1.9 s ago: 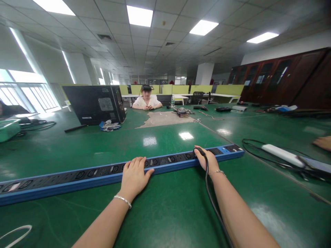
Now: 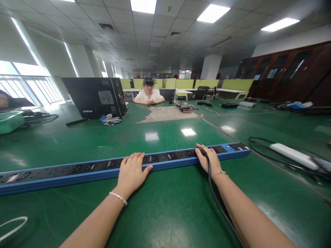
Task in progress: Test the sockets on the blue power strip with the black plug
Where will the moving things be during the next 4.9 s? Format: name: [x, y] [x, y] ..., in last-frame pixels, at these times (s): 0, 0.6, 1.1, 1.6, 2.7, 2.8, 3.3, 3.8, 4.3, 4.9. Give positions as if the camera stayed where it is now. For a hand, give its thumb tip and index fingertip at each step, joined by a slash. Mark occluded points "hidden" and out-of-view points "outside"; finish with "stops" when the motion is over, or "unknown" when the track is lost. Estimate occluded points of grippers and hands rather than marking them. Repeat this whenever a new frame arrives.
black plug with cord: [201, 150] [208, 145] [226, 146] [225, 146] [224, 146] [224, 145] [223, 146] [224, 148] [233, 143] [233, 145]
right hand: [197, 149]/[196, 146] [208, 145]/[205, 141] [225, 145]/[223, 142] [224, 145]/[220, 143] [221, 145]/[219, 143] [220, 145]/[219, 143] [220, 146]/[218, 143] [220, 148]/[219, 144] [235, 143]/[230, 141] [234, 143]/[231, 144]

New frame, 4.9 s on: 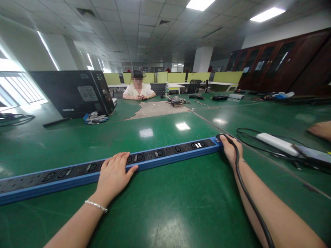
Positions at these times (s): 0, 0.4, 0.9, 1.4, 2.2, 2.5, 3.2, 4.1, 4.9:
black plug with cord: [221, 137] [220, 137] [221, 139] [220, 135] [213, 140] [214, 140] [191, 144] [189, 145] [158, 150]
right hand: [222, 136]/[220, 136] [219, 136]/[218, 135] [217, 139]/[216, 136] [221, 135]/[219, 133] [210, 141]/[210, 137] [210, 140]/[210, 138] [190, 143]/[188, 139] [186, 147]/[186, 142] [158, 149]/[156, 146]

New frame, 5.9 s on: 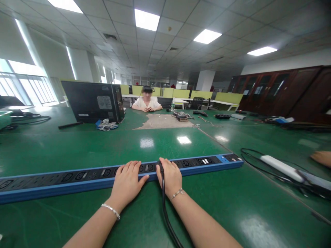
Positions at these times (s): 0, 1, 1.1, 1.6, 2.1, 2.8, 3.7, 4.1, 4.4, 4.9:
black plug with cord: [160, 166] [163, 168] [164, 170] [164, 166] [123, 161] [126, 166] [88, 168] [87, 172] [90, 171] [90, 173]
left hand: [146, 175]/[140, 164] [165, 162]/[160, 163] [164, 162]/[161, 163] [166, 158]/[163, 157] [126, 158]/[122, 159] [132, 166]/[129, 165] [92, 164]/[87, 167] [94, 168]/[90, 169] [96, 171]/[92, 171] [96, 170]/[92, 171]
right hand: [159, 166]/[159, 159] [161, 176]/[161, 161] stops

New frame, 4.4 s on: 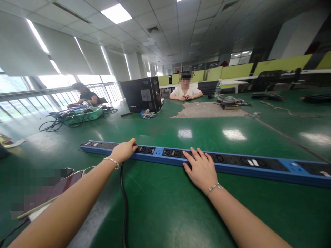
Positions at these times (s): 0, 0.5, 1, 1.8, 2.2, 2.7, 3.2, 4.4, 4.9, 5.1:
black plug with cord: [133, 146] [133, 147] [131, 147] [113, 139] [144, 141] [156, 148] [157, 150] [153, 148] [159, 148] [166, 143]
left hand: [136, 146]/[135, 146] [136, 146]/[134, 146] [136, 145]/[133, 146] [113, 137]/[112, 137] [144, 139]/[144, 140] [157, 145]/[156, 146] [160, 148]/[159, 147] [151, 149]/[154, 146] stops
right hand: [185, 162]/[183, 152] [186, 163]/[185, 150] [185, 164]/[185, 152] [186, 163]/[185, 152] [187, 163]/[188, 150] [191, 163]/[188, 152] [199, 159]/[194, 156] [155, 150]/[154, 145] [154, 148]/[159, 144] [162, 144]/[167, 140]

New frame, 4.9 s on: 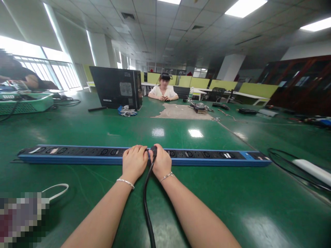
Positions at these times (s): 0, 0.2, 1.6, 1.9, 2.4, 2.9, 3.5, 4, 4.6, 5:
black plug with cord: [154, 149] [163, 145] [182, 153] [182, 152] [218, 151] [217, 151] [216, 153] [218, 154] [217, 153] [248, 152]
left hand: [146, 152]/[147, 148] [146, 152]/[147, 148] [146, 152]/[147, 148] [146, 152]/[146, 148] [146, 151]/[146, 148] [146, 152]/[146, 148] [146, 152]/[146, 148] [145, 152]/[146, 148] [153, 156]/[153, 149] [154, 156]/[152, 149]
right hand: [149, 150]/[152, 146] [160, 146]/[162, 141] [178, 155]/[178, 149] [179, 152]/[179, 148] [216, 151]/[215, 149] [216, 153]/[214, 148] [214, 155]/[213, 149] [215, 155]/[214, 149] [214, 154]/[214, 149] [248, 151]/[244, 149]

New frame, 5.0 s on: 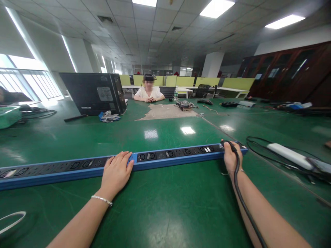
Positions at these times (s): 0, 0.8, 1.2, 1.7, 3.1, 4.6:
right hand: [225, 143]/[223, 141] [219, 147]/[220, 144] [221, 145]/[219, 145] [230, 145]/[228, 143] [227, 147]/[227, 144] [220, 148]/[221, 145]

